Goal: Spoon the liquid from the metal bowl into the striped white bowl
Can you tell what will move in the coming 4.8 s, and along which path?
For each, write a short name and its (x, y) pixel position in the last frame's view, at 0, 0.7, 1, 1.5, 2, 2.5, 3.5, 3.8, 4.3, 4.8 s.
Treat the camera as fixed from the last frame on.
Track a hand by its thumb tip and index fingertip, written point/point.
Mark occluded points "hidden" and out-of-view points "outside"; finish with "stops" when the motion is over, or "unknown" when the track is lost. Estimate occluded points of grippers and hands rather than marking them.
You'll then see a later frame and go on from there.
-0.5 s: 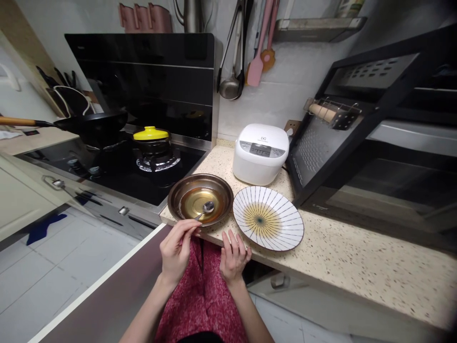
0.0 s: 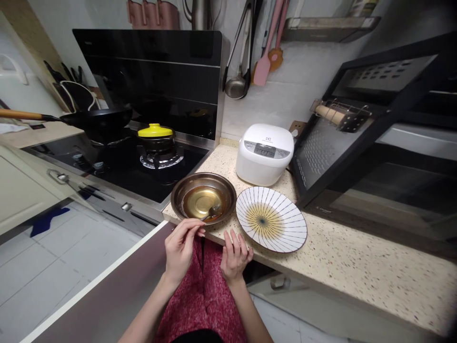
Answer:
small metal spoon: (209, 214) (213, 208) (219, 206) (235, 211) (245, 219) (235, 215) (207, 213) (209, 213) (210, 210) (225, 209)
left hand: (196, 226)/(204, 226) (197, 225)/(205, 225) (202, 225)/(211, 225) (224, 239)/(238, 239) (240, 258)/(253, 254) (219, 243)/(234, 244) (196, 224)/(204, 222) (196, 222)/(203, 222) (196, 226)/(204, 226) (210, 233)/(220, 234)

